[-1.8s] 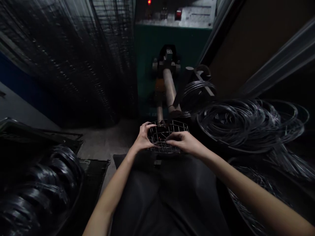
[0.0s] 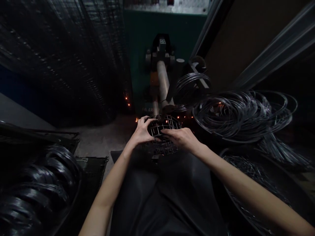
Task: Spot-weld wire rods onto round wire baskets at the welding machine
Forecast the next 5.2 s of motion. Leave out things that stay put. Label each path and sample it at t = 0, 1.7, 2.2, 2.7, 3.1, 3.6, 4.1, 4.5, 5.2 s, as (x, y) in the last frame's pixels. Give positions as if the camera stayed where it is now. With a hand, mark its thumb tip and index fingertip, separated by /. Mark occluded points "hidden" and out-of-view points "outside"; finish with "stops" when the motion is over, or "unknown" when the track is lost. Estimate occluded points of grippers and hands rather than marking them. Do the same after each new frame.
oval wire grid basket: (163, 134) hidden (158, 122) (156, 131) (162, 135) (163, 134) (162, 134) (162, 133) (159, 130)
right hand: (166, 136)/(160, 132) (248, 169)/(247, 167) (227, 163)/(231, 163) (229, 163)/(223, 160) (183, 147)/(178, 139) (166, 145)/(162, 139) (167, 143)/(161, 139) (166, 141)/(160, 136) (167, 131)/(163, 129)

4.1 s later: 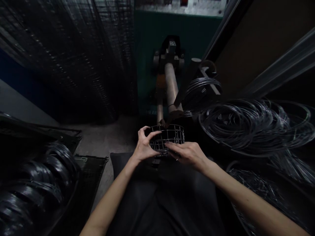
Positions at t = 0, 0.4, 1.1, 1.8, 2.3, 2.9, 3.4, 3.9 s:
oval wire grid basket: (166, 140) (166, 139) (163, 136) (161, 131) (159, 135) (158, 140) (161, 143) (160, 141)
left hand: (162, 151)/(160, 132) (160, 150)/(159, 130) (163, 141)/(159, 122) (155, 139)/(146, 112) (151, 142)/(141, 119) (152, 152)/(150, 136) (164, 155)/(162, 136) (163, 152)/(162, 131)
right hand: (171, 150)/(165, 145) (170, 148)/(163, 142) (171, 137)/(168, 134) (194, 129)/(185, 132) (175, 150)/(172, 145) (153, 146)/(155, 146) (172, 153)/(165, 147) (172, 149)/(164, 143)

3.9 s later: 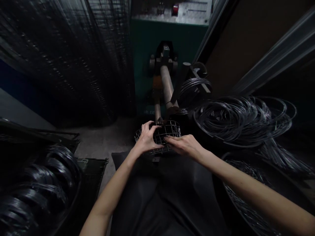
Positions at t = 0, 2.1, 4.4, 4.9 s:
oval wire grid basket: (160, 136) (158, 126) hidden (160, 171)
left hand: (163, 147)/(161, 128) (151, 115)/(151, 115) (111, 157)/(111, 156) unknown
right hand: (171, 143)/(164, 139) (168, 107)/(167, 109) unknown

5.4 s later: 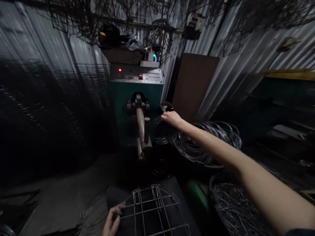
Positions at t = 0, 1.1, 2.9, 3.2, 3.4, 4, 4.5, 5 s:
oval wire grid basket: (154, 213) (160, 226) stops
thin wire ring: (164, 130) (160, 228) stops
thin wire ring: hidden hidden hidden hidden hidden (153, 222) (156, 229) (160, 232)
left hand: (117, 212)/(120, 212) (129, 206)/(129, 196) unknown
right hand: (164, 116)/(163, 118) (182, 198)/(179, 194) unknown

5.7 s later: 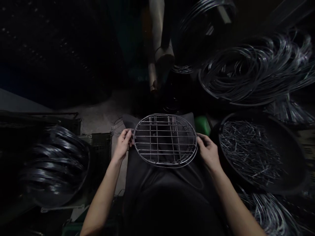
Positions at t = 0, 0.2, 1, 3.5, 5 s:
oval wire grid basket: (165, 139) (165, 138) (167, 138) (157, 130) (165, 126)
left hand: (132, 131)/(133, 130) (132, 131)/(134, 128) (138, 131)/(137, 125) (150, 125)/(145, 92) (153, 139)/(156, 126)
right hand: (197, 136)/(195, 134) (191, 134)/(190, 130) (191, 135)/(190, 130) (240, 127)/(242, 133) (166, 139)/(161, 135)

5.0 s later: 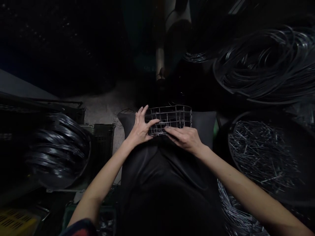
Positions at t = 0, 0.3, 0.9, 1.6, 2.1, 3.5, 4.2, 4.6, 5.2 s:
oval wire grid basket: (168, 121) (168, 120) (167, 105) (167, 98) (166, 93) (160, 82) (170, 142) (170, 138) (170, 137)
left hand: (154, 134)/(159, 120) (155, 131)/(156, 122) (152, 118)/(153, 97) (153, 113)/(152, 89) (151, 107)/(150, 80) (148, 94)/(145, 64) (152, 129)/(153, 111) (139, 122)/(140, 117) (141, 119)/(144, 117)
right hand: (168, 134)/(164, 130) (168, 133)/(163, 129) (168, 117)/(162, 113) (170, 109)/(164, 105) (167, 101)/(162, 96) (171, 81)/(169, 81) (175, 115)/(173, 112) (204, 129)/(200, 121) (203, 127)/(198, 118)

